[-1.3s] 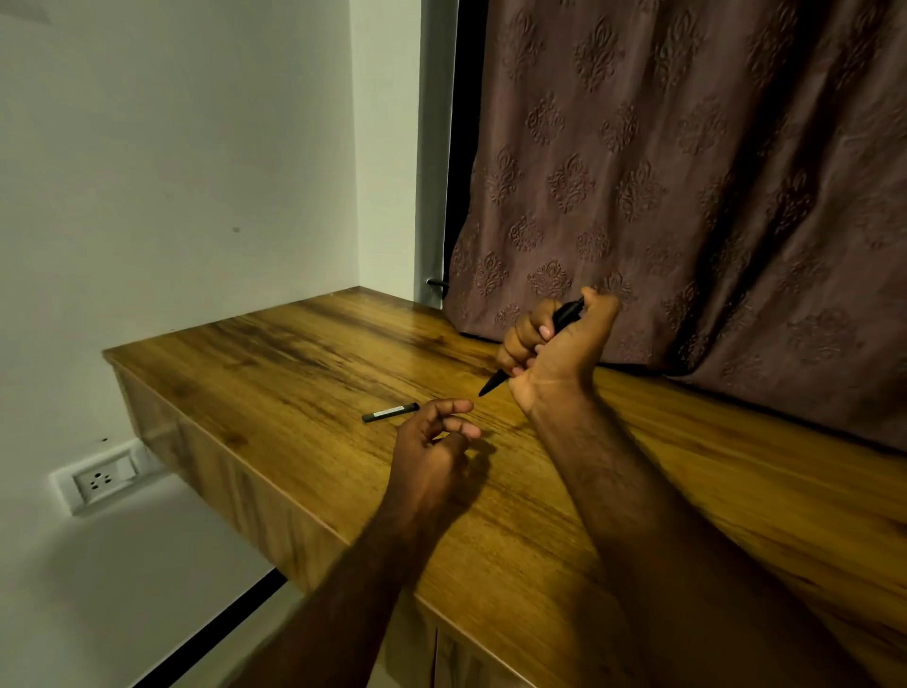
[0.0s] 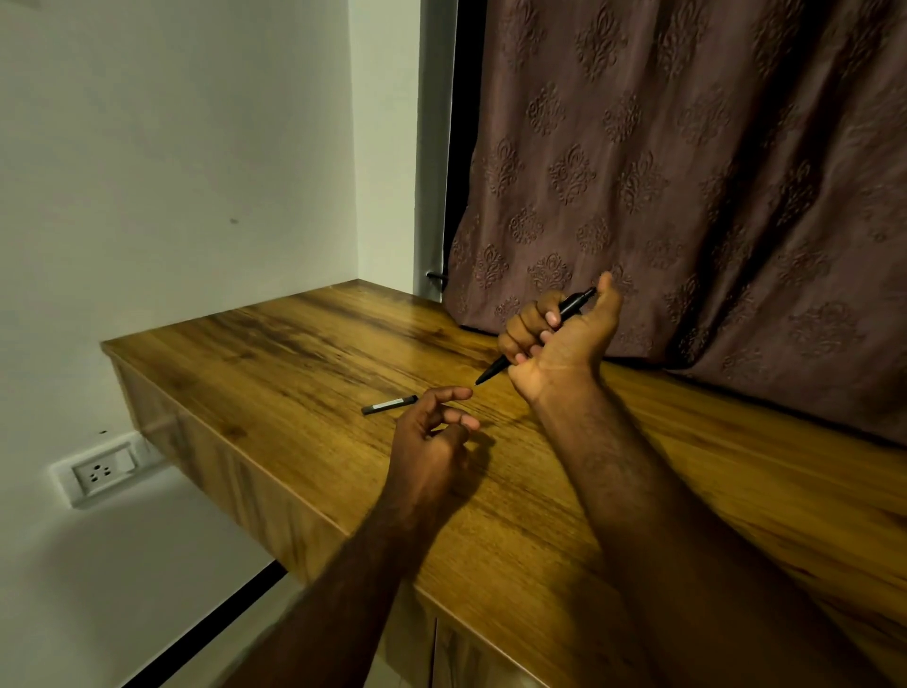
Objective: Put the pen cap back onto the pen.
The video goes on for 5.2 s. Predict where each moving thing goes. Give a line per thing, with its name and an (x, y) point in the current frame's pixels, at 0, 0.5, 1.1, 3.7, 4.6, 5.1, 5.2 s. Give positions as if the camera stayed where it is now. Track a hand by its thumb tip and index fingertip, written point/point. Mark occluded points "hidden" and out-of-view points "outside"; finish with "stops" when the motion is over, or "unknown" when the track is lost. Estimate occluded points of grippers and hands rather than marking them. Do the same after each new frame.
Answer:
black pen: (536, 336) (536, 336) (539, 336) (528, 336) (452, 369) (405, 410) (402, 413)
left hand: (463, 431)/(473, 395) (464, 432)/(473, 395) (469, 424)/(473, 394) (478, 414)/(454, 361) (414, 394)/(428, 406) (359, 424)/(357, 417) (361, 425)/(357, 419)
right hand: (592, 276)/(554, 322) (589, 276)/(555, 321) (593, 283)/(560, 319) (592, 293)/(552, 321) (494, 311)/(466, 335) (433, 407)/(431, 400) (430, 411)/(428, 405)

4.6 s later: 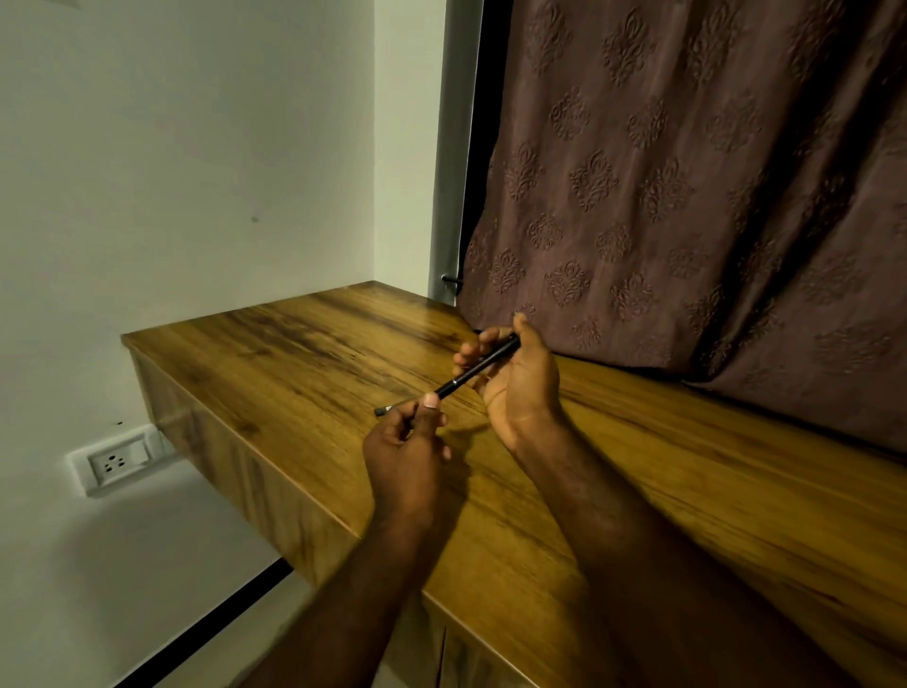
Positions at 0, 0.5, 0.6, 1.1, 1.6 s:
black pen: (469, 373) (419, 413) (416, 416) stops
left hand: (429, 397)/(443, 410) (372, 426)/(370, 418) (375, 426)/(370, 421) (365, 427)/(374, 421) (368, 410)/(359, 407)
right hand: (513, 316)/(484, 339) (447, 411)/(445, 404) (444, 415)/(442, 408) (439, 423)/(437, 412) (442, 411)/(445, 397)

